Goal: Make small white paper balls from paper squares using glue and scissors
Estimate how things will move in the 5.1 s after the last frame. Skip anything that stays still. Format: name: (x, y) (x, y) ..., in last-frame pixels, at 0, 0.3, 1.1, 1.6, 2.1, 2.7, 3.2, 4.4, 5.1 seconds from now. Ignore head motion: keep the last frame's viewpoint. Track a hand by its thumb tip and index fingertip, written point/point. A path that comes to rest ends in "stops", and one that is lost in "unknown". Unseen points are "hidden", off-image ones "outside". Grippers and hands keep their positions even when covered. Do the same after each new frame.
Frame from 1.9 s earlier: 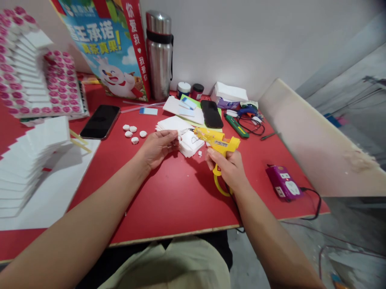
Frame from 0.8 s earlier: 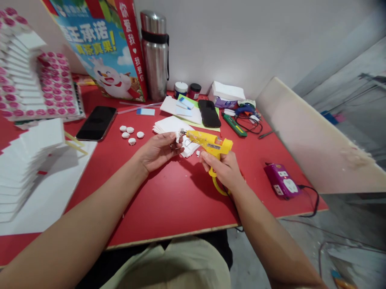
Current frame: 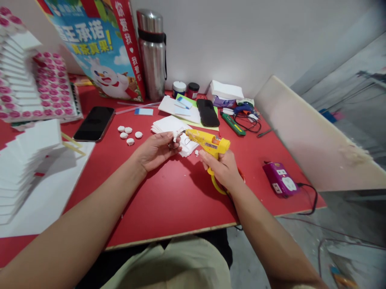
yellow hot glue gun: (212, 144) (214, 144) (212, 144) (216, 144) (247, 134) (247, 142) stops
small white paper ball: (177, 135) (176, 134) (177, 134) (176, 134) (181, 138) (184, 141) (188, 148) stops
left hand: (177, 134)/(174, 138) (175, 134)/(175, 135) (176, 133)/(174, 136) (172, 135)/(177, 135) (181, 135)/(183, 136) (185, 139)/(184, 138) (191, 149)/(190, 147) stops
right hand: (200, 151)/(204, 162) (200, 150)/(207, 163) (199, 151)/(206, 163) (203, 149)/(207, 163) (234, 139)/(233, 148) (237, 148)/(246, 150) (244, 156)/(256, 149) (196, 146)/(194, 145) (197, 145)/(195, 147)

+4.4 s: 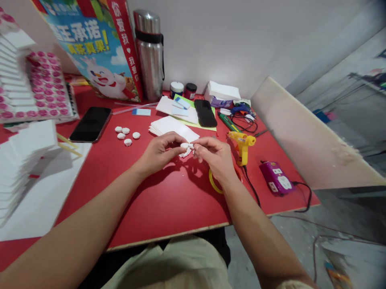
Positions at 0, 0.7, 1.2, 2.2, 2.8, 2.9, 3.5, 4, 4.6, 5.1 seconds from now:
small white paper ball: (186, 146) (186, 146) (186, 147) (185, 147) (182, 145) (181, 144) (182, 148) (181, 146) (179, 141) (178, 137)
left hand: (189, 148)/(189, 147) (189, 148)/(189, 147) (189, 149)/(189, 148) (189, 148)/(184, 146) (190, 150)/(178, 145) (189, 149)/(176, 145) (190, 153)/(179, 149) (189, 150)/(178, 147) (187, 145)/(176, 140) (183, 141)/(179, 136)
right hand: (194, 146)/(192, 146) (195, 145)/(193, 147) (194, 147)/(193, 150) (196, 147)/(187, 151) (195, 150)/(182, 146) (194, 150)/(179, 145) (193, 150)/(182, 150) (192, 151)/(179, 148) (188, 156)/(177, 139) (193, 152)/(186, 133)

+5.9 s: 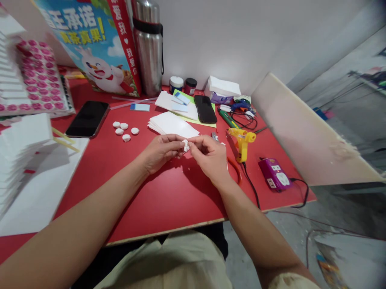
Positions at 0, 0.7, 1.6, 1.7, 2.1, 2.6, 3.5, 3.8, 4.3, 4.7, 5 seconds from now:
scissors with yellow and red handles: (229, 164) (229, 164) (229, 164) (229, 164) (219, 160) (222, 170) (206, 169) (206, 170) (229, 164) (215, 171) (211, 169)
small white paper ball: (186, 144) (186, 146) (182, 139) (181, 137) (180, 137) (187, 141) (191, 144) (191, 145) stops
left hand: (190, 144)/(188, 143) (190, 145)/(189, 145) (183, 140)/(184, 136) (181, 138)/(182, 136) (181, 136)/(181, 134) (185, 144)/(186, 138) (195, 149)/(188, 144) (196, 149)/(188, 144) (192, 148)/(192, 140) (192, 149)/(194, 142) (193, 151)/(193, 145)
right hand: (190, 143)/(187, 143) (189, 144)/(188, 148) (212, 149)/(212, 141) (219, 159)/(225, 147) (220, 166)/(224, 158) (206, 182)/(218, 162) (193, 176)/(205, 160) (194, 175)/(205, 162) (217, 168)/(223, 158) (201, 183)/(215, 159) (198, 181)/(212, 158)

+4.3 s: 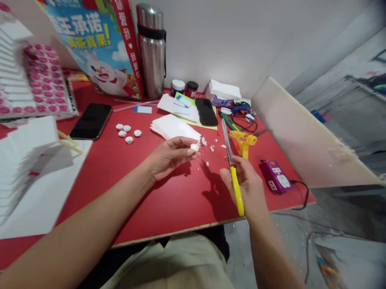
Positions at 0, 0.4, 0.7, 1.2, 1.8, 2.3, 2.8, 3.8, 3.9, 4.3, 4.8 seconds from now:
scissors with yellow and red handles: (232, 167) (219, 173) (215, 171) (215, 172) (215, 173) (213, 172) (224, 167) (225, 162) stops
small white paper ball: (195, 148) (196, 149) (196, 150) (197, 152) (197, 150) (196, 150) (196, 150) (182, 141) stops
left hand: (196, 151)/(195, 142) (196, 152)/(197, 145) (197, 153)/(196, 148) (197, 153)/(193, 149) (201, 156)/(194, 147) (201, 159)/(193, 147) (199, 153)/(197, 145) (186, 143)/(187, 141) (185, 143)/(186, 141) (186, 140)/(184, 136) (187, 142)/(183, 139)
right hand: (219, 170)/(226, 160) (203, 185)/(218, 161) (200, 183)/(214, 161) (205, 178)/(215, 162) (200, 182)/(214, 162) (200, 179)/(212, 162) (215, 169)/(221, 163) (184, 139)/(186, 140) (182, 141)/(184, 141) (184, 140)/(187, 137) (180, 142)/(184, 143)

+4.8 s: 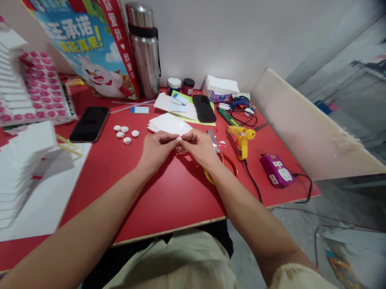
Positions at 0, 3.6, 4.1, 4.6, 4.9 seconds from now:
small white paper ball: (179, 140) hidden (127, 121) stops
white paper square: (171, 124) (171, 124) (172, 126) (181, 115) (178, 133)
left hand: (184, 140)/(180, 137) (136, 113)/(143, 110) (152, 117)/(158, 116) (147, 113)/(146, 109) (168, 127)/(163, 116)
right hand: (176, 141)/(182, 141) (174, 165)/(173, 159) (176, 137)/(180, 133) (194, 118)/(193, 126) (191, 128)/(191, 133)

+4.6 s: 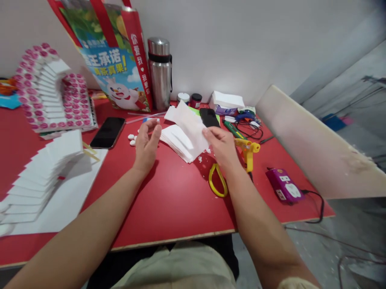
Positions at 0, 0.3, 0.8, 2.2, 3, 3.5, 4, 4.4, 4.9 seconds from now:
white paper square: (189, 128) (185, 145) (191, 154) (191, 160) (192, 156) (188, 156) (190, 154) stops
left hand: (159, 126)/(158, 121) (177, 138)/(172, 128) (182, 143)/(176, 144) (184, 148)/(182, 153) (184, 144)/(183, 141) (179, 141)/(180, 141) (177, 144)/(180, 141) (171, 145)/(179, 142) (174, 146)/(181, 141)
right hand: (201, 131)/(199, 138) (198, 141)/(197, 144) (191, 145)/(188, 137) (186, 151)/(190, 147) (188, 144)/(192, 144) (183, 149)/(188, 143) (187, 147)/(189, 140) (200, 144)/(201, 141) (198, 140)/(197, 137)

